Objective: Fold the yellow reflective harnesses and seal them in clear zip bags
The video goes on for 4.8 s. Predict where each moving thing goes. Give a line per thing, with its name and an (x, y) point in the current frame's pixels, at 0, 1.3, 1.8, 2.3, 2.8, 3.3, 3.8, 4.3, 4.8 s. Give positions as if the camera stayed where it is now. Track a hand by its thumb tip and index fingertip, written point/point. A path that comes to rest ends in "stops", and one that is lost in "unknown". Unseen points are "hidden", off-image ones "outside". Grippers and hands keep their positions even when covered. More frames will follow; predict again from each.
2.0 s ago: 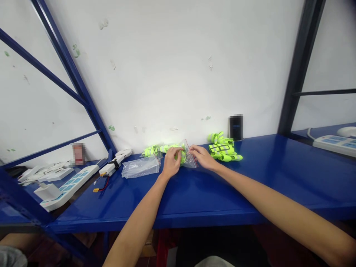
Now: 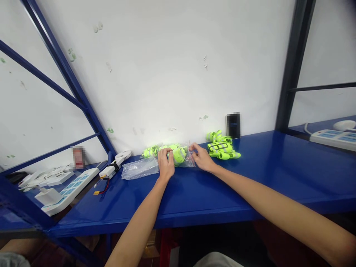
yellow reflective harness: (176, 155) (185, 143) (191, 139) (197, 142) stops
clear zip bag: (181, 156) (167, 146) (134, 156) (138, 162) (138, 156) (137, 158) (141, 164) (145, 167) (137, 169)
yellow reflective harness: (166, 148) (166, 148) (166, 148) (166, 148) (166, 148) (166, 148) (166, 148) (165, 152) (163, 158)
clear zip bag: (167, 147) (167, 147) (167, 147) (167, 147) (167, 147) (167, 147) (167, 147) (168, 151) (168, 157)
left hand: (170, 153)/(172, 152) (152, 147)/(152, 145) (115, 151)/(112, 146) (119, 162)/(116, 158) (120, 151)/(112, 148) (112, 155)/(123, 157) (126, 162)/(122, 160) (152, 161)/(149, 161) (152, 160)/(149, 160)
right hand: (192, 154)/(190, 152) (192, 142)/(192, 139) (194, 131)/(197, 128) (181, 143)/(178, 142) (157, 138)/(151, 148) (154, 151)/(151, 149) (156, 155)/(157, 148) (178, 149)/(180, 152) (182, 157)/(183, 157)

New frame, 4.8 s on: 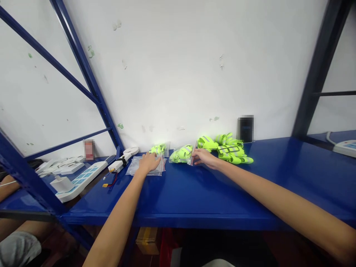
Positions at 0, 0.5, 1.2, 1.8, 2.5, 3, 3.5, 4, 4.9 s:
yellow reflective harness: (181, 155) (190, 150) (193, 150) (192, 154) (190, 157) (189, 154) (201, 147) (201, 162) (212, 158)
clear zip bag: (183, 155) (194, 155) (201, 154) (194, 153) (194, 157) (195, 154) (143, 141) (143, 152) (150, 165)
left hand: (161, 158)/(157, 158) (191, 155)/(190, 162) (191, 156)/(188, 163) (177, 153)/(173, 148) (177, 153)/(178, 152) (169, 145)/(171, 144) (120, 138)/(124, 139) (127, 150)/(125, 148) (149, 160)/(141, 155)
right hand: (192, 157)/(192, 157) (192, 157)/(194, 161) (193, 159)/(196, 162) (202, 156)/(196, 145) (201, 169)/(196, 147) (201, 162)/(198, 153) (219, 139)/(218, 134) (204, 168)/(197, 158) (174, 154)/(173, 151)

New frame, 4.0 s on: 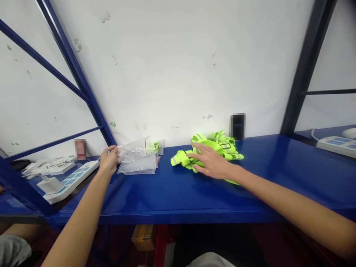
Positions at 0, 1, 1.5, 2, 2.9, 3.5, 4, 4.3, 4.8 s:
yellow reflective harness: (192, 159) (204, 155) stops
clear zip bag: (134, 151) (141, 163) (141, 165) (136, 164) stops
yellow reflective harness: (154, 148) (154, 148) (150, 150) (156, 151) (175, 154) (174, 156) (178, 158) stops
clear zip bag: (156, 148) (156, 148) (152, 149) (158, 151) (178, 160) (179, 160) (180, 157) (182, 160) (181, 161)
left hand: (119, 149)/(117, 146) (141, 159)/(134, 153) (152, 168)/(145, 163) (149, 164)/(141, 163) (182, 156)/(182, 158) (178, 153)/(179, 157) (167, 149)/(172, 154) (167, 150)/(169, 148) (165, 152)/(163, 148)
right hand: (195, 166)/(188, 156) (166, 152)/(166, 149) (159, 148)/(161, 148) unknown

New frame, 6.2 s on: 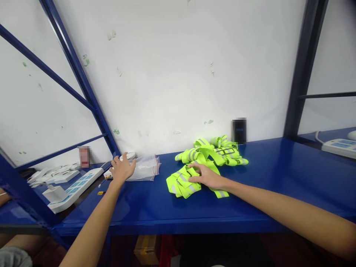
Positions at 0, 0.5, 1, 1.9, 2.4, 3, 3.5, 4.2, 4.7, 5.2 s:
yellow reflective harness: (183, 182) (182, 169) (179, 169) (187, 176) (182, 180) (182, 181) (191, 182) (190, 185) (195, 182) (192, 186)
left hand: (136, 159)/(128, 153) (179, 172)/(180, 160) (173, 161)/(176, 163) (180, 163)/(181, 159) (173, 162)/(179, 163) (174, 164)/(176, 174) (181, 165)/(179, 159) (177, 157)/(177, 168) (188, 168)/(189, 160) (186, 164)/(185, 158)
right hand: (188, 180)/(187, 170) (189, 158)/(184, 163) (193, 172)/(182, 157) (194, 153)/(188, 150) (192, 175)/(180, 162) (191, 171)/(184, 161) (194, 152)/(187, 155) (196, 164)/(188, 150) (199, 154)/(195, 146) (190, 164)/(187, 157)

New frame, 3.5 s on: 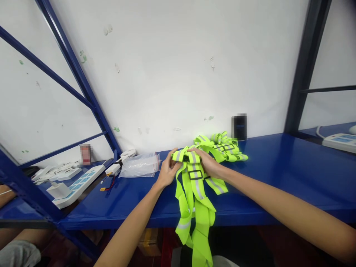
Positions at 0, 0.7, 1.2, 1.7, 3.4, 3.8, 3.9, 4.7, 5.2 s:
left hand: (182, 162)/(179, 156) (178, 154)/(177, 165) (188, 164)/(189, 157) (186, 161)/(185, 154) (187, 165)/(186, 158) (182, 160)/(187, 157) (178, 158)/(187, 157) (179, 156)/(179, 149) (183, 158)/(180, 150)
right hand: (194, 149)/(187, 152) (196, 161)/(188, 146) (199, 151)/(195, 142) (191, 160)/(187, 154) (189, 168)/(181, 151) (187, 161)/(188, 142) (187, 161)/(187, 145) (192, 159)/(187, 146) (195, 161)/(189, 146)

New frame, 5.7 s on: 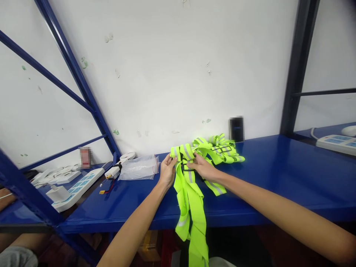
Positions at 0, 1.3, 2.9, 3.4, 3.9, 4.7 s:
yellow reflective harness: (186, 177) (189, 166) (184, 162) (183, 163) (182, 166) (182, 160)
left hand: (178, 157)/(176, 151) (185, 160)/(191, 162) (180, 159)/(184, 156) (182, 158)/(185, 159) (178, 156)/(187, 164) (185, 162)/(180, 153)

